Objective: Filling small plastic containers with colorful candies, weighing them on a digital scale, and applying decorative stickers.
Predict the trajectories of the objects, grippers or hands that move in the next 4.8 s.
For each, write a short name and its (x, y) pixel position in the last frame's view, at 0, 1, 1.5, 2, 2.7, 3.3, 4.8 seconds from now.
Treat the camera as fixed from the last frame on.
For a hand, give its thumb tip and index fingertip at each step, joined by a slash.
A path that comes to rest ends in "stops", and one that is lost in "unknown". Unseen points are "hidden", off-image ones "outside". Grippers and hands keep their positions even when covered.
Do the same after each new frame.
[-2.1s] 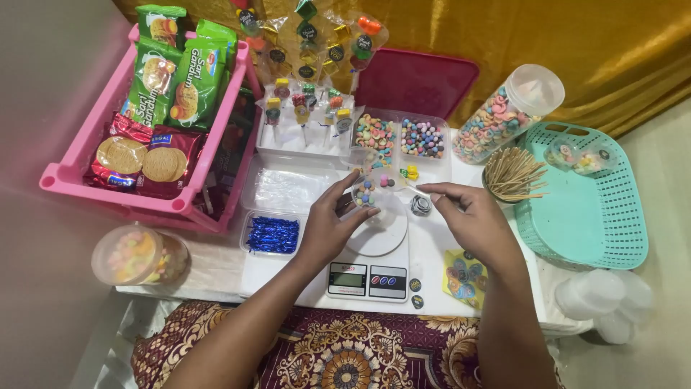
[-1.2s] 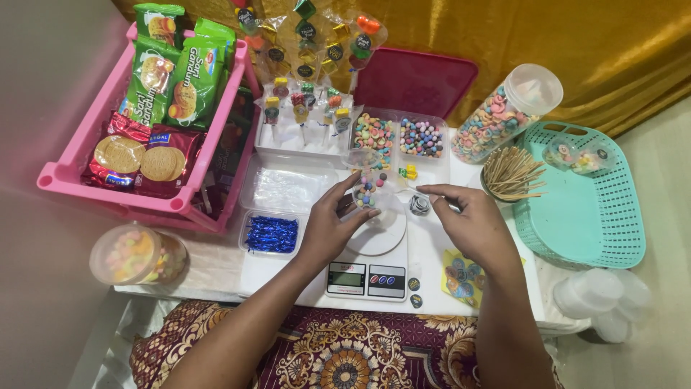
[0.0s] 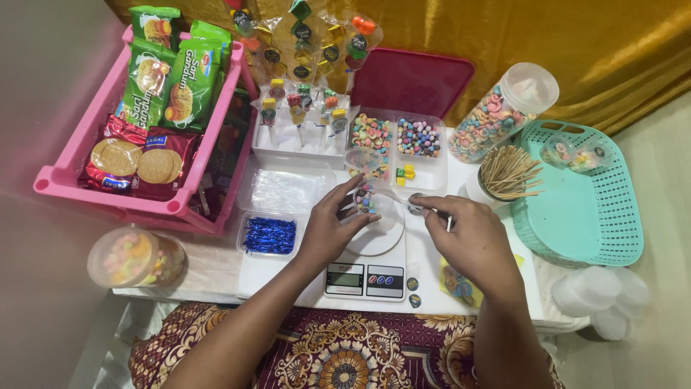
small clear plastic cup with hinged lid: (367, 199) (375, 204) (377, 205) (376, 205) (377, 205) (378, 207) (377, 201)
small clear plastic spoon: (393, 198) (397, 210) (397, 204) (398, 203) (423, 149) (425, 152) (402, 201)
right hand: (432, 215)/(419, 203) (431, 226)/(420, 219) (430, 222)/(417, 215) (435, 216)/(421, 208) (436, 169)/(428, 156) (440, 170)/(431, 160) (431, 216)/(420, 209)

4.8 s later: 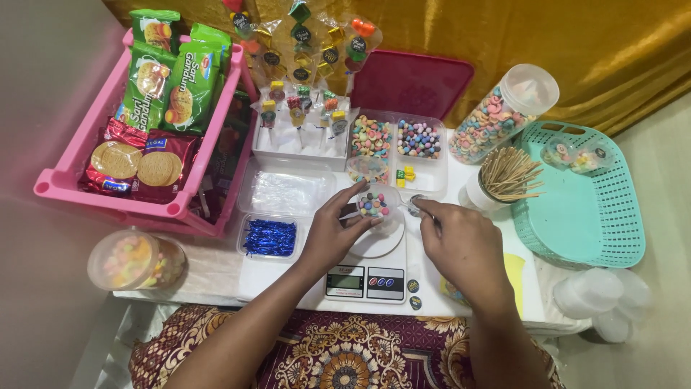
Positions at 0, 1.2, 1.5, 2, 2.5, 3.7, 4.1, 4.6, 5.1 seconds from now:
small clear plastic spoon: (402, 202) (431, 148) (425, 150) (426, 151) (427, 153) (400, 200) (405, 197) (410, 198) (427, 160)
right hand: (431, 217)/(421, 211) (449, 171)/(439, 156) (440, 172)/(431, 158) (443, 175)/(435, 163) (442, 173)/(434, 162) (442, 206)/(421, 199) (448, 211)/(430, 204) (453, 213)/(433, 205) (459, 185)/(444, 168)

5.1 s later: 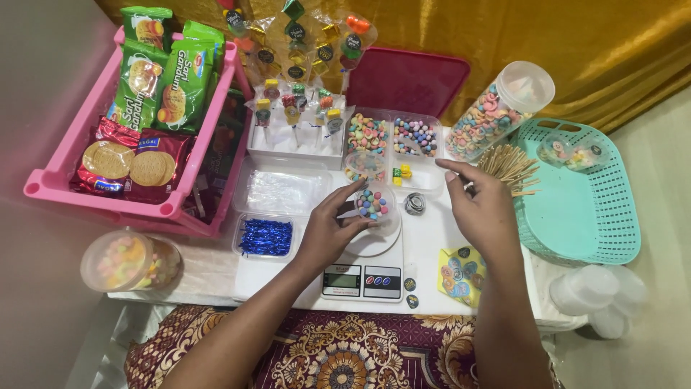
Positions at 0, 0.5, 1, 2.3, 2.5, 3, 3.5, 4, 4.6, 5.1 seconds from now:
small clear plastic cup with hinged lid: (375, 203) (376, 204) (382, 211) (395, 198) (397, 199) (388, 203) (389, 202) (383, 210) (384, 216) (386, 217)
small clear plastic spoon: (423, 157) (422, 148) (423, 139) stops
left hand: (374, 225)/(362, 182) (375, 226)/(362, 183) (380, 230)/(354, 178) (404, 210)/(380, 175) (396, 201)/(376, 174) (377, 203)/(375, 189) (377, 199)/(378, 186) (374, 191)/(380, 193) (374, 193)/(379, 218) (374, 195)/(382, 217)
right hand: (456, 182)/(440, 165) (439, 173)/(432, 157) (402, 175)/(386, 159) (405, 194)/(401, 181) (404, 194)/(402, 182) (391, 197)/(391, 184) (388, 197)/(392, 183) (381, 205)/(383, 193) (398, 200)/(386, 214) (399, 203)/(387, 212)

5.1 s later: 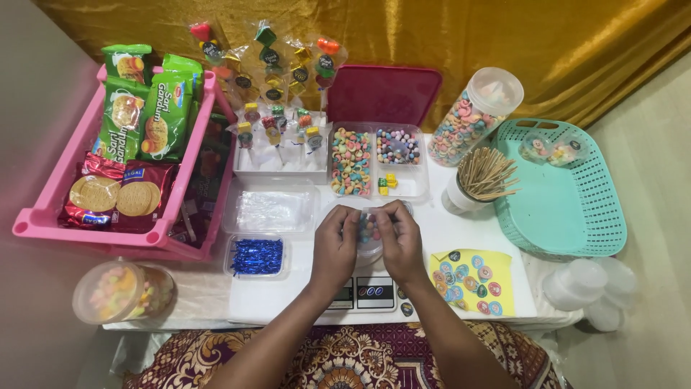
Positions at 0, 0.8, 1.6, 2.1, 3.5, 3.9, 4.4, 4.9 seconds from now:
small clear plastic cup with hinged lid: (368, 228) (369, 237) (353, 226) (344, 218) (332, 204) (331, 208) (352, 221) (351, 222)
left hand: (353, 208)/(365, 228) (361, 214)/(366, 234) (341, 201)/(348, 218) (328, 193)/(338, 208) (320, 194)/(322, 192) (320, 192)/(320, 189) (338, 208)/(336, 206) (330, 205)/(319, 197)
right hand: (379, 214)/(369, 223) (384, 210)/(376, 230) (372, 227)/(375, 221) (371, 290)/(379, 286) (409, 209)/(411, 219) (411, 209)/(411, 219) (405, 213)/(406, 222) (399, 216)/(402, 225)

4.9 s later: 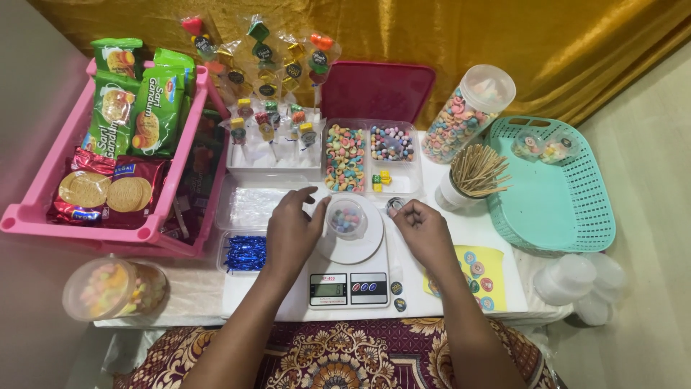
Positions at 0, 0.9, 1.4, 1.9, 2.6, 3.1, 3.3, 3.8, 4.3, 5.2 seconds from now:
small clear plastic cup with hinged lid: (347, 218) (347, 218) (347, 218) (347, 218) (347, 218) (344, 219) (344, 218) (353, 213) (365, 225) (364, 226)
round black sticker: (446, 249) (446, 249) (446, 249) (446, 249) (435, 232) (431, 232) (431, 231) (407, 222) (371, 216) (363, 219)
yellow sticker sheet: (471, 277) (471, 277) (471, 277) (456, 272) (444, 254) (443, 255) (442, 253) (452, 255) stops
left hand: (324, 199)/(314, 191) (300, 187)/(301, 182) (318, 197)/(317, 191) (319, 198)/(318, 193) (323, 200)/(322, 196) (339, 216)/(332, 198) (358, 225)/(333, 189) (361, 229)/(345, 184) (374, 245)/(366, 196) (369, 243)/(363, 201)
right hand: (393, 211)/(396, 220) (362, 280)/(370, 287) (412, 264)/(410, 265) (463, 242)/(455, 245) (437, 239)/(436, 227) (440, 235)/(429, 224) (440, 234)/(429, 222) (417, 226)/(410, 207) (370, 224)/(377, 212) (368, 219)/(376, 210)

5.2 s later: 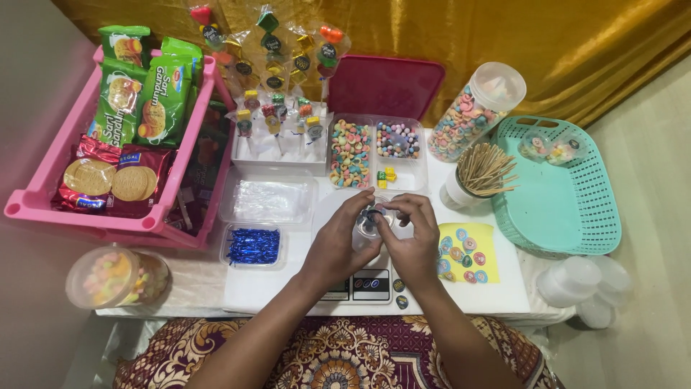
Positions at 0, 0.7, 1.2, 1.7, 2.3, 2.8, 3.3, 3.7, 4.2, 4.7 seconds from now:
small clear plastic cup with hinged lid: (371, 221) (376, 219) (376, 221) (376, 220) (373, 221) (372, 220) (372, 219) (374, 220) (378, 219) (559, 139)
round black sticker: (373, 214) (378, 215) (380, 213) (376, 211) (371, 215) (371, 215) (372, 212) (373, 216) (376, 215) (559, 138)
left hand: (376, 239)/(372, 197) (380, 241)/(370, 199) (382, 242)/(371, 199) (380, 244)/(369, 200) (381, 245)/(369, 198) (380, 244)/(364, 197) (382, 243)/(366, 197) (382, 245)/(367, 197) (379, 242)/(364, 197) (395, 251)/(371, 200)
right hand: (375, 215)/(384, 206) (375, 217)/(375, 196) (379, 213)/(376, 198) (367, 223)/(374, 204) (374, 212)/(375, 204) (376, 213)/(372, 203) (377, 220)/(373, 201) (379, 214)/(375, 203) (355, 239)/(395, 186) (532, 152)/(604, 119)

